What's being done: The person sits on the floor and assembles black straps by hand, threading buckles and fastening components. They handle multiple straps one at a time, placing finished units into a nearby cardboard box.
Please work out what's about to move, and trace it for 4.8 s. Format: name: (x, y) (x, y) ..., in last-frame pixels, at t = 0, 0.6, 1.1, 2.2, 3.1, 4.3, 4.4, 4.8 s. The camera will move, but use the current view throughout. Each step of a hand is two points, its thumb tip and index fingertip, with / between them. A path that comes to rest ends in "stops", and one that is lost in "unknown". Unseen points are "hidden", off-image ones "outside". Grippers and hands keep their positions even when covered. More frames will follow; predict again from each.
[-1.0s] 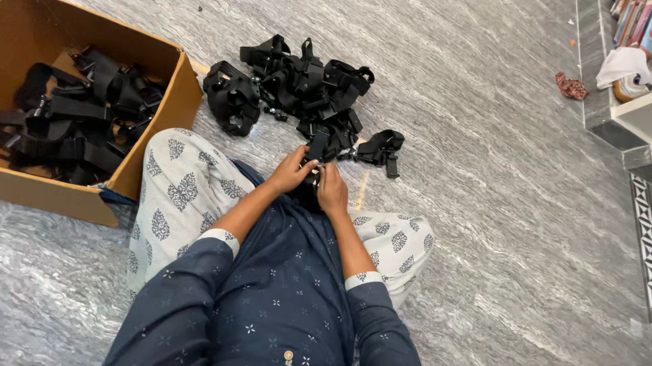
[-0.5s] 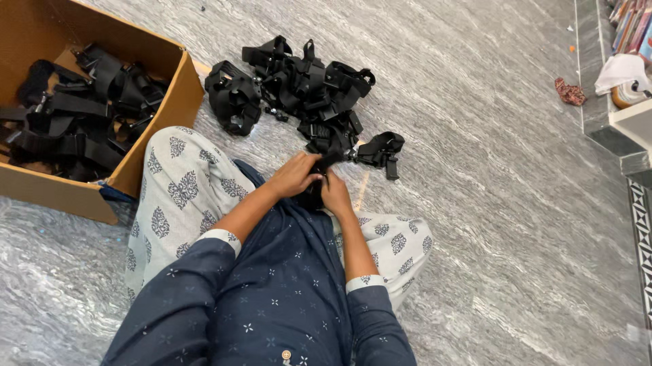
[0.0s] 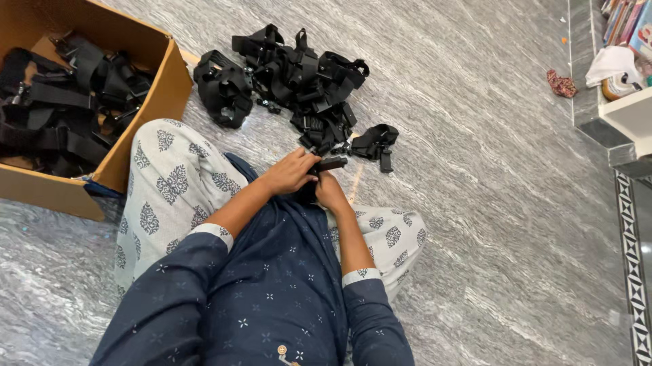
left hand: (314, 180)/(318, 158) (314, 171)/(311, 149) (312, 166)/(308, 150) (316, 178)/(321, 157) (309, 158)/(310, 146) stops
right hand: (318, 177)/(314, 168) (315, 174)/(316, 166) (313, 176)/(314, 172) (312, 176)/(313, 185) (313, 171)/(314, 176) (319, 168)/(316, 171) (319, 168)/(318, 171) (319, 169)/(324, 161)

